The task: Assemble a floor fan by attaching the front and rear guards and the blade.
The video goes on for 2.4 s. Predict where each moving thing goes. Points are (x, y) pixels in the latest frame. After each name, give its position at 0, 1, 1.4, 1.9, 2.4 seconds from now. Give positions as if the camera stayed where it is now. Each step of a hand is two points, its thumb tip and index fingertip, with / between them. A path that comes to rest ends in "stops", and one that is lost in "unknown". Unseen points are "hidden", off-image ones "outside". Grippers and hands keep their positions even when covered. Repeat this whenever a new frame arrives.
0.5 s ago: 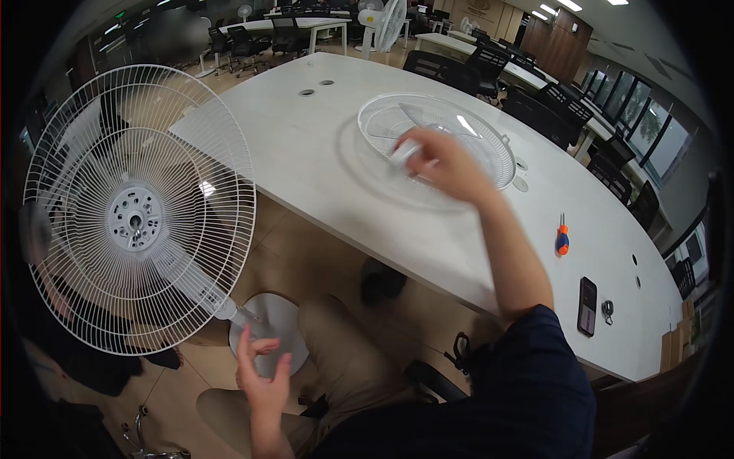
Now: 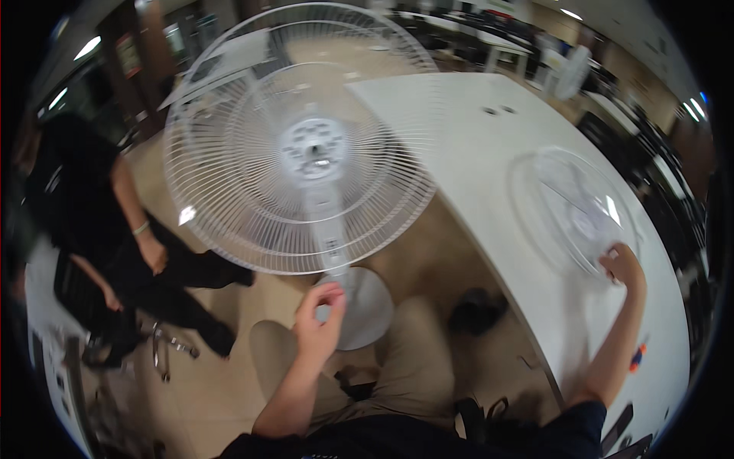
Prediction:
white wire rear fan guard: (313, 150) (309, 148) (322, 155) (338, 189) (622, 165)
left hand: (339, 297)/(334, 284) (210, 222)/(203, 205) (203, 232)/(196, 213) (228, 304)/(219, 282) (346, 326)/(347, 322)
right hand: (603, 260)/(609, 256) (432, 188)/(420, 175) (436, 188)/(426, 183) (510, 182)/(494, 177) (649, 267)/(644, 259)

